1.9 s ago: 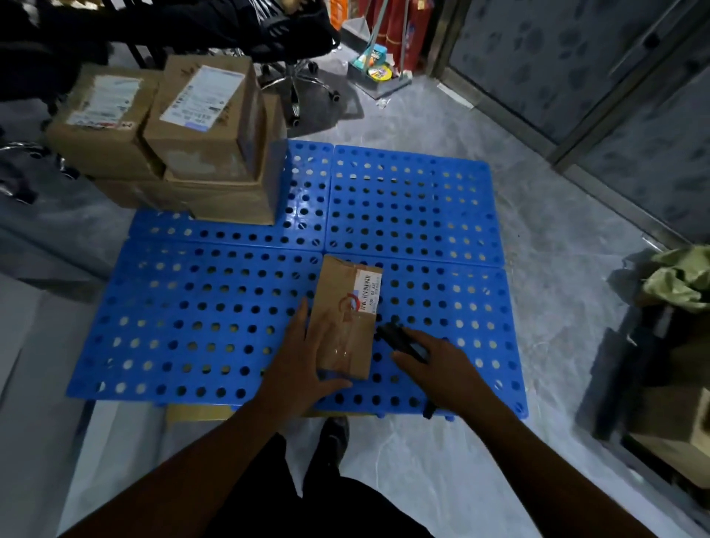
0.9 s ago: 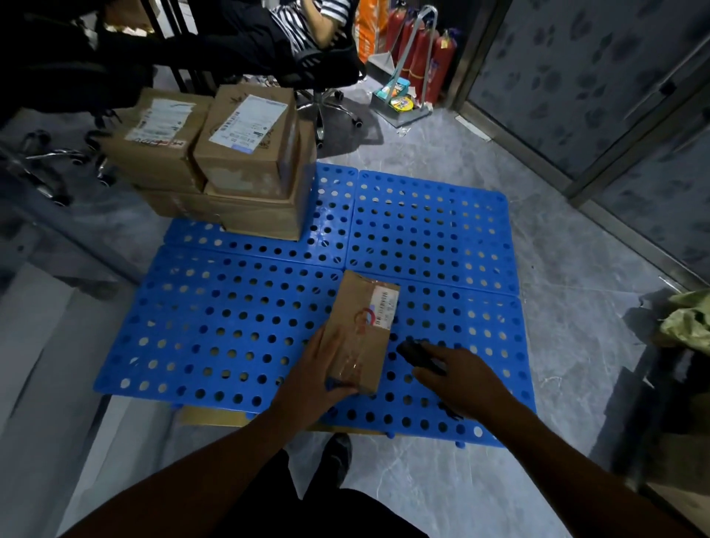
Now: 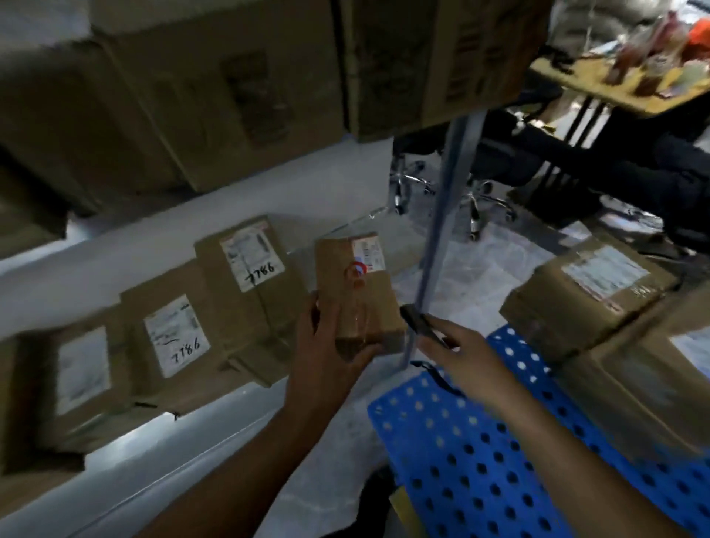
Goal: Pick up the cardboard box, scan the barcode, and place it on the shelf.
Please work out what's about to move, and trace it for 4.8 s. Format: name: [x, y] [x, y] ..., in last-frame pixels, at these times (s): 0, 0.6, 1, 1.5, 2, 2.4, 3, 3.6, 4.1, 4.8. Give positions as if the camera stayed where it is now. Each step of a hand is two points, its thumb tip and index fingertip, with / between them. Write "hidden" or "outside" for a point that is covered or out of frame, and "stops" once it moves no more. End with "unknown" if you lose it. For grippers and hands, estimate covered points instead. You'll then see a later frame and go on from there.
narrow cardboard box with red ring mark: [357, 291] [361, 264] [325, 274] [310, 256] [314, 261] [317, 264] [321, 270] stops
small cardboard box with handwritten number on label: [593, 288] [593, 288] [593, 288] [593, 288] [602, 281] [569, 274] [528, 515] [537, 490] [540, 464] [405, 247]
black handheld barcode scanner with strap: [427, 327] [421, 286] [379, 279] [458, 305] [635, 412] [671, 495] outside outside outside [487, 307]
left hand: [382, 345]/[334, 289] [391, 306]/[356, 278] [382, 299]/[342, 267] [384, 285]/[329, 252] [585, 318]/[590, 252] [558, 320]/[560, 267] outside/[511, 506] outside/[499, 459] [525, 522]/[494, 421] [434, 284]/[388, 249]
right hand: [420, 334]/[416, 310] [418, 289]/[413, 279] [377, 282]/[374, 276] [458, 314]/[454, 298] [633, 420]/[629, 402] [669, 507]/[671, 482] outside outside outside [477, 310]/[478, 293]

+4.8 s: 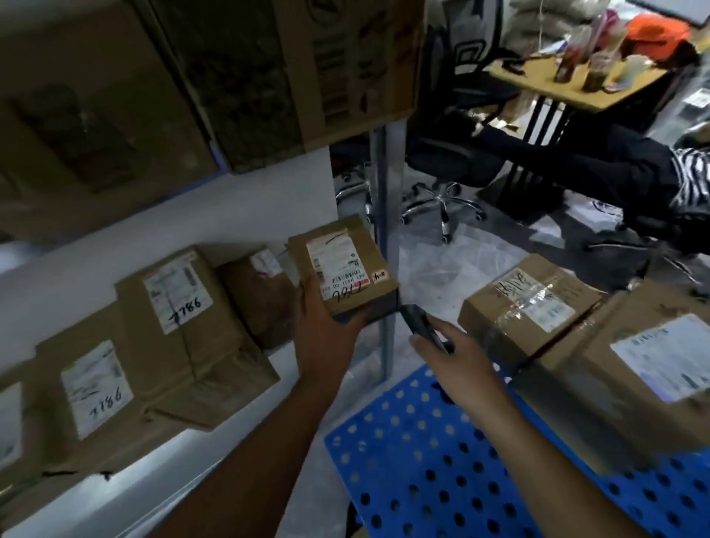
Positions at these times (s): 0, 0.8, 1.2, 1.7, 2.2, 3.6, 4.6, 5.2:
small cardboard box with handwritten number on label: [342, 268] [312, 246] [316, 256] [316, 256] [316, 256] [316, 256] [316, 256] hidden
small cardboard box with BTN tape and handwriting: [530, 308] [530, 308] [530, 308] [507, 304] [426, 452] outside outside outside
black handheld barcode scanner with strap: [425, 328] [374, 278] [505, 380] [547, 474] [516, 525] outside outside outside
left hand: [372, 306]/[323, 272] [341, 279]/[297, 249] [476, 339]/[462, 293] [478, 344]/[483, 296] outside/[394, 461] outside/[395, 530] outside outside
right hand: [415, 332]/[415, 314] [370, 283]/[373, 272] [494, 381]/[506, 361] [536, 469]/[550, 451] [499, 533]/[504, 489] outside outside outside

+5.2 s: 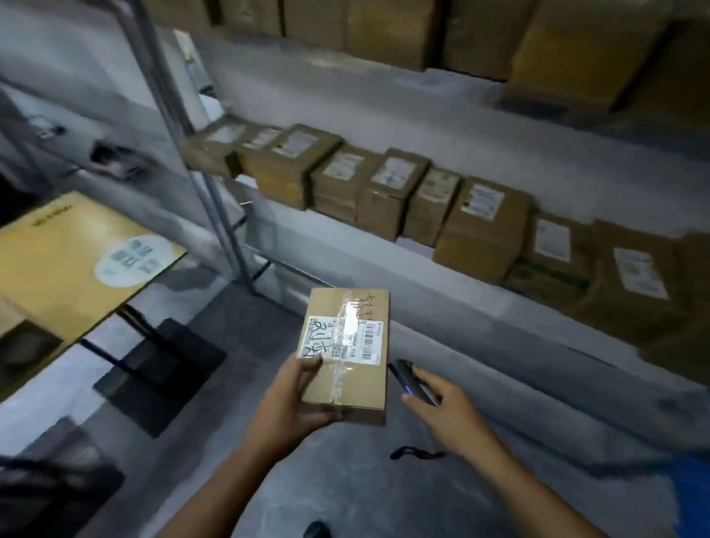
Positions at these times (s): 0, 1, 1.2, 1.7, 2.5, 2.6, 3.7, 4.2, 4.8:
small cardboard box with BTN tape and handwriting: [346, 353] [227, 239] [229, 233] [234, 225] [254, 221] [252, 220] [245, 223] [245, 223] hidden
black handheld barcode scanner with strap: [413, 382] [277, 256] [274, 248] [265, 240] [264, 247] [265, 245] [244, 241] [307, 339] outside
left hand: [343, 419]/[322, 363] [228, 273]/[212, 247] [227, 262]/[216, 238] [225, 244]/[224, 224] [243, 242]/[241, 223] [250, 245]/[242, 224] [224, 244]/[223, 219] [250, 308]/[283, 274] outside
right hand: [401, 395]/[406, 366] [270, 261]/[274, 252] [266, 252]/[273, 245] [257, 244]/[262, 241] [260, 249]/[264, 246] [260, 248]/[265, 245] [236, 244]/[244, 236] [284, 338]/[314, 327] outside

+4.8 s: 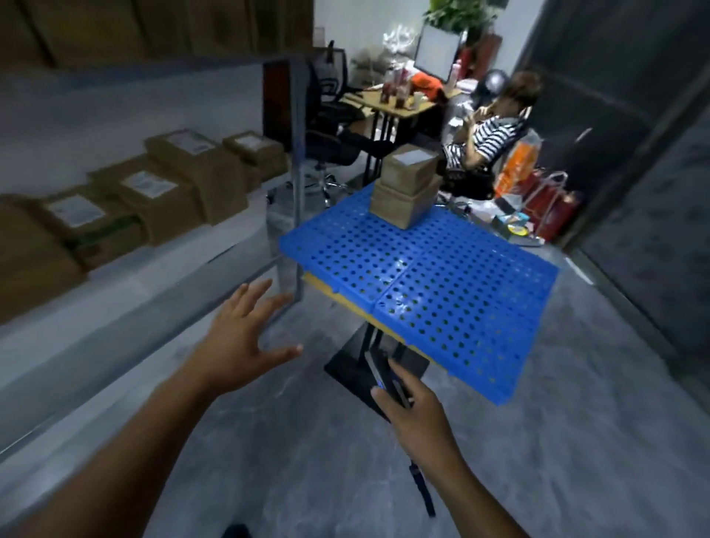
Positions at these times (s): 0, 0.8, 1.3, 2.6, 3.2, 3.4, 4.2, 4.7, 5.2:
cardboard box with leaf print and slanted label: [409, 166] [409, 166] [412, 161] [405, 252] [404, 251] [404, 250] [404, 253] [405, 252] [392, 264]
black handheld barcode scanner with strap: [387, 377] [428, 239] [434, 212] [428, 258] [421, 259] [421, 259] [429, 254] [450, 268] [436, 276]
left hand: [302, 348]/[289, 293] [380, 210]/[375, 191] [400, 180]/[398, 159] [395, 277]/[382, 242] [395, 278]/[383, 244] [396, 278]/[382, 245] [395, 281]/[382, 246] [403, 278]/[382, 248] [399, 301]/[363, 266]
right hand: [372, 386]/[384, 358] [417, 235]/[431, 232] [428, 211]/[436, 209] [419, 257]/[429, 256] [416, 261]/[423, 250] [417, 261]/[423, 248] [424, 259]/[434, 243] [445, 267]/[452, 259] [434, 274]/[435, 267]

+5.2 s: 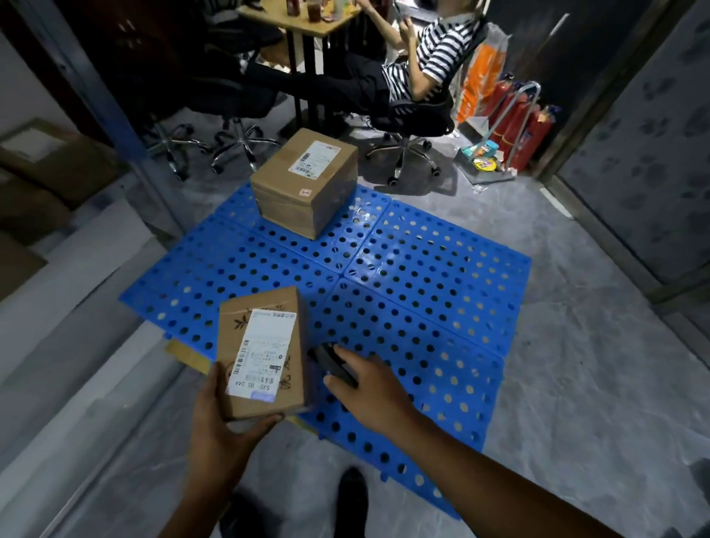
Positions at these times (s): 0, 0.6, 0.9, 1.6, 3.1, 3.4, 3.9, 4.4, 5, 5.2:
cardboard box with leaf print and slanted label: [263, 353] [51, 493] outside outside outside outside outside outside outside outside
black handheld barcode scanner with strap: [334, 365] [126, 478] outside outside outside outside outside outside outside outside
left hand: [278, 419]/[217, 365] outside outside outside outside outside outside outside outside unknown
right hand: [325, 372]/[336, 339] [112, 501]/[127, 441] outside outside outside outside outside outside outside outside

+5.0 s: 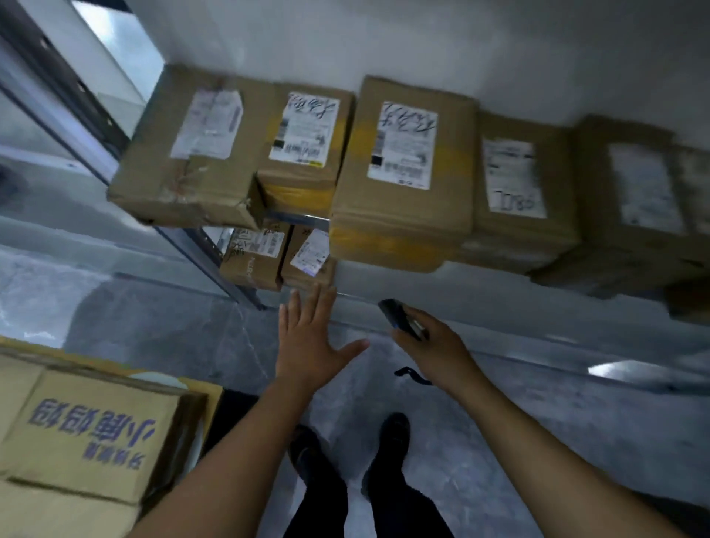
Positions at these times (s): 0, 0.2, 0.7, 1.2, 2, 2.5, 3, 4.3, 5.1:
black handheld barcode scanner with strap: [403, 319] [484, 353] outside outside outside outside outside outside outside
left hand: [367, 338]/[329, 283] [426, 383]/[391, 308] outside/[696, 481] outside outside outside outside outside outside
right hand: [394, 327]/[398, 303] [472, 358]/[474, 327] outside outside outside outside outside outside outside

